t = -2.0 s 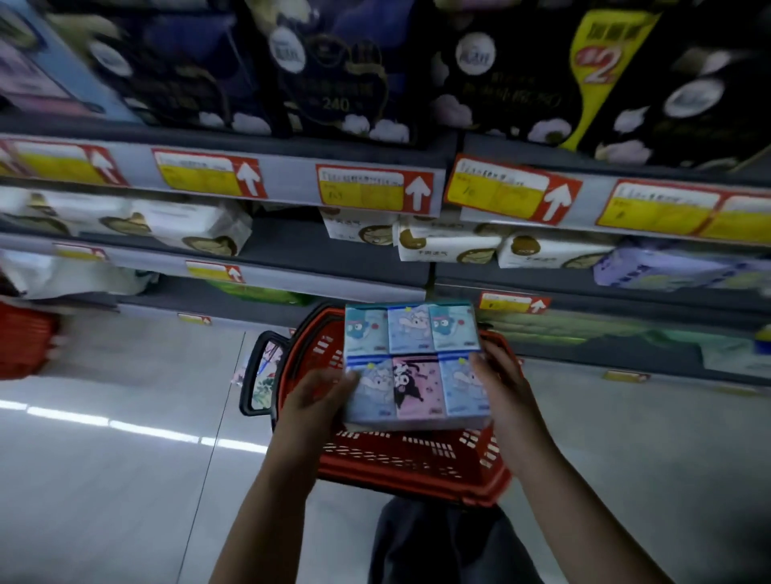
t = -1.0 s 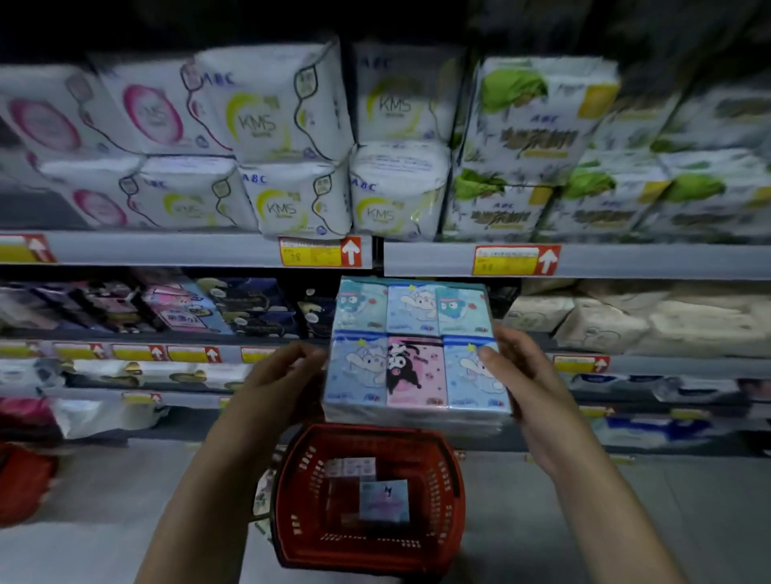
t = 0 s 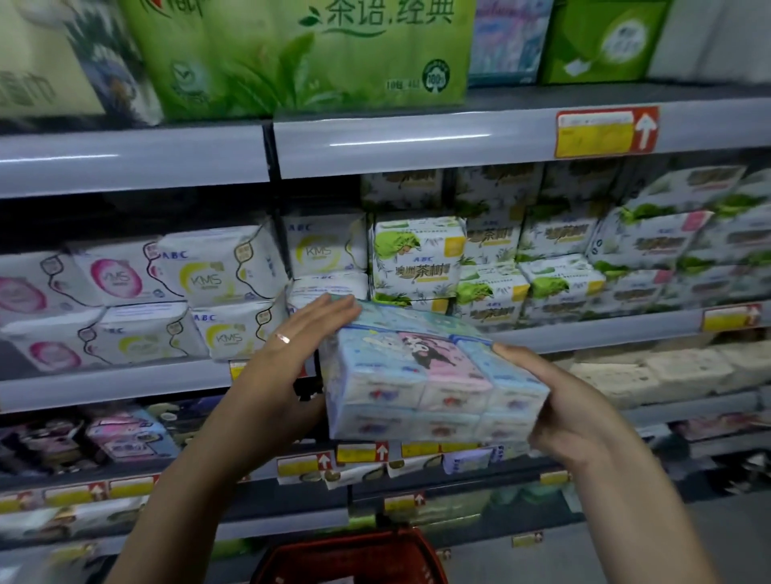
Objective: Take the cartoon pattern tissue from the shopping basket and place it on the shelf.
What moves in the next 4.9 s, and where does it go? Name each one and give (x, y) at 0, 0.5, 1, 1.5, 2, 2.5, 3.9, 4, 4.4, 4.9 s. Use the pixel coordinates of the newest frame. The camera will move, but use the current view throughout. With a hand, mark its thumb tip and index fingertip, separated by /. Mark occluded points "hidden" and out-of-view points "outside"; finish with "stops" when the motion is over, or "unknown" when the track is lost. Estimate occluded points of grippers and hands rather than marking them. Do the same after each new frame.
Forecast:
blue Sanrio cartoon tissue pack: (428, 371) (428, 324) (430, 306) (440, 334) (464, 330) (592, 266) (724, 126) (729, 93) outside outside
left hand: (361, 392)/(368, 303) (378, 368)/(370, 316) (366, 330)/(364, 302) (369, 323)/(375, 313) (408, 311)/(378, 316) (570, 269)/(479, 261) (735, 120)/(552, 142) (719, 88)/(546, 104) outside outside
right hand: (501, 365)/(456, 358) (545, 317)/(524, 324) (521, 360)/(510, 308) (534, 393)/(509, 349) (564, 383)/(539, 344) (699, 309)/(643, 288) outside/(717, 169) outside/(722, 147) outside/(742, 34) outside

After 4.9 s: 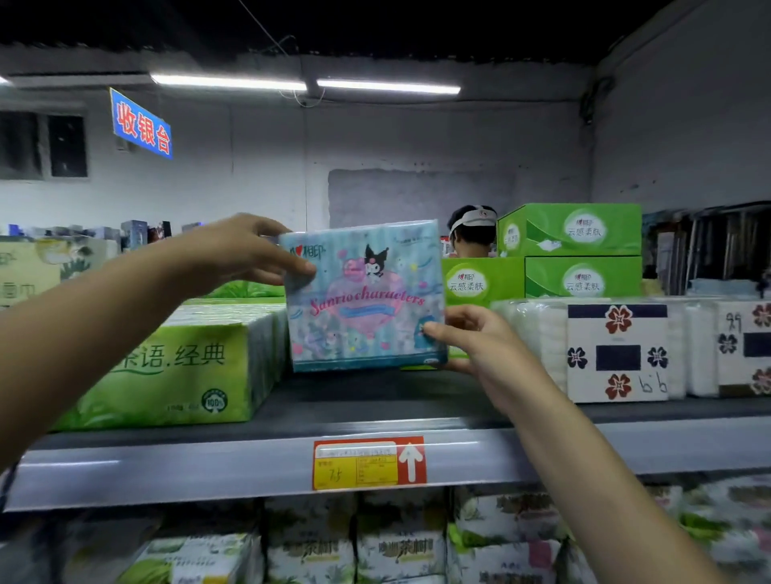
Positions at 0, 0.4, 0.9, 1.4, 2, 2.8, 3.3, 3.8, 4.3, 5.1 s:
blue Sanrio cartoon tissue pack: (365, 296) (357, 290) (335, 296) (336, 302) (339, 324) stops
left hand: (319, 274)/(314, 256) (310, 266)/(307, 265) (291, 271)/(286, 269) (298, 273)/(295, 266) (307, 296)/(303, 280) (304, 243)/(287, 226) (301, 242)/(293, 229) (263, 292)/(261, 284) (188, 380)/(180, 359) outside
right hand: (421, 326)/(427, 318) (404, 312)/(411, 301) (373, 317)/(384, 318) (378, 317)/(383, 307) (376, 344)/(390, 328) (396, 285)/(410, 297) (399, 279)/(409, 291) (383, 289)/(390, 296) (377, 271)/(382, 284) outside

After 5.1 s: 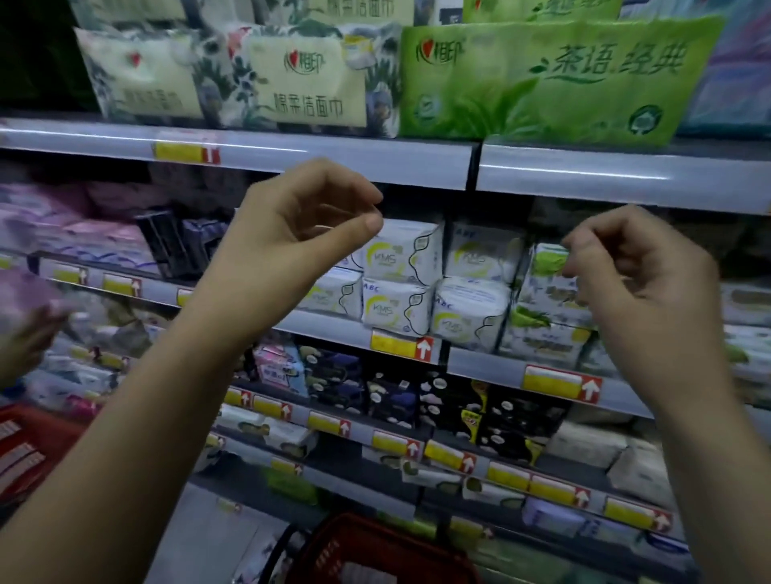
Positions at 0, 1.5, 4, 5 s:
blue Sanrio cartoon tissue pack: hidden (413, 567) outside outside
left hand: (381, 222)/(385, 203) (368, 405)/(373, 406) outside outside
right hand: (580, 230)/(564, 258) (525, 407)/(508, 409) outside outside

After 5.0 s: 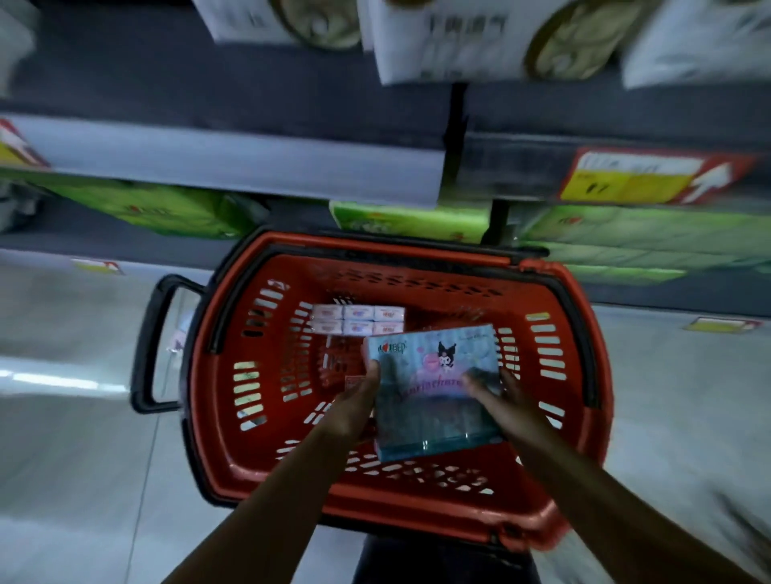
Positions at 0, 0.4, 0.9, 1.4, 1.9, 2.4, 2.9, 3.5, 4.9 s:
blue Sanrio cartoon tissue pack: (436, 389) (447, 358) (690, 298) hidden hidden hidden hidden hidden hidden
left hand: (380, 357)/(404, 370) (366, 313)/(388, 344) unknown
right hand: (458, 370)/(465, 364) (505, 351)/(506, 333) unknown

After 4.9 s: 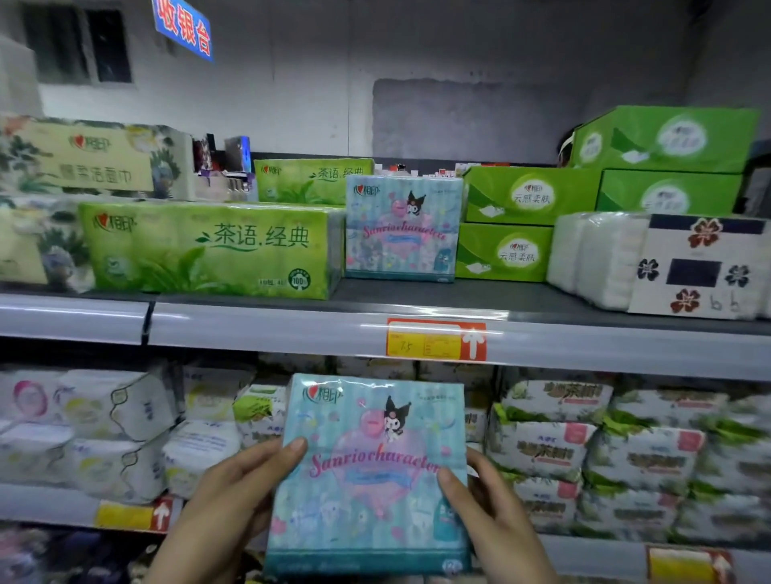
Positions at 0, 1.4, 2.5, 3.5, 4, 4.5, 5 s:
blue Sanrio cartoon tissue pack: (371, 476) (378, 442) (418, 407) (430, 387) (445, 296) (442, 206) (417, 188)
left hand: (322, 478)/(331, 451) (302, 435)/(326, 423) (342, 440)/(354, 373) (350, 409)/(359, 354) (364, 278)/(372, 271) (381, 170)/(376, 209) (366, 182)/(369, 181)
right hand: (433, 470)/(433, 449) (470, 534)/(439, 423) (530, 467)/(496, 378) (547, 453)/(508, 364) (551, 327)/(518, 279) (506, 219)/(513, 194) (468, 195)/(486, 169)

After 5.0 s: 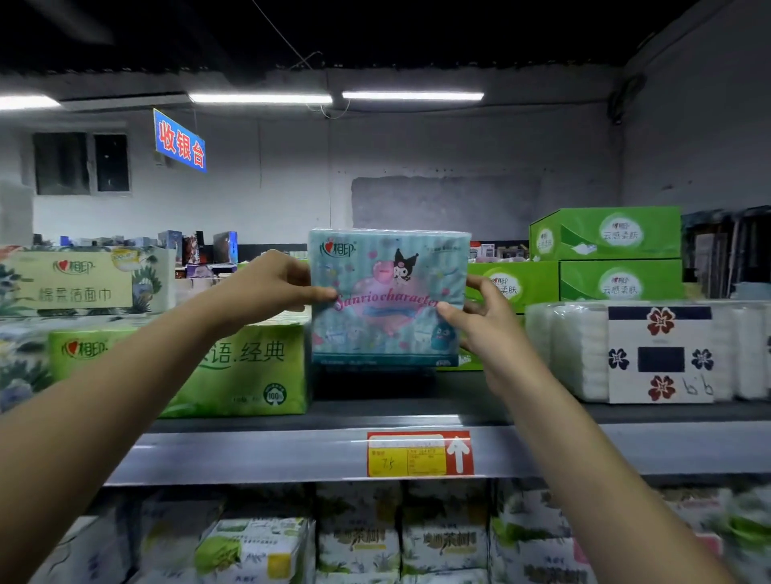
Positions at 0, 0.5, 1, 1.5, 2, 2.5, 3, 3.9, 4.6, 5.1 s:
blue Sanrio cartoon tissue pack: (388, 300) (376, 314) (376, 329) (377, 334) stops
left hand: (339, 295)/(343, 293) (336, 314)/(328, 319) (333, 335)/(331, 294) (338, 334)/(323, 282) (320, 266)/(308, 274) (304, 302)/(301, 311) (256, 407)/(267, 414) (212, 553)/(234, 553) outside outside
right hand: (437, 300)/(451, 275) (418, 313)/(428, 290) (419, 326)/(426, 305) (416, 331)/(425, 313) (419, 317)/(442, 288) (437, 305)/(440, 300) (443, 359)/(435, 368) (483, 504)/(466, 509) outside outside

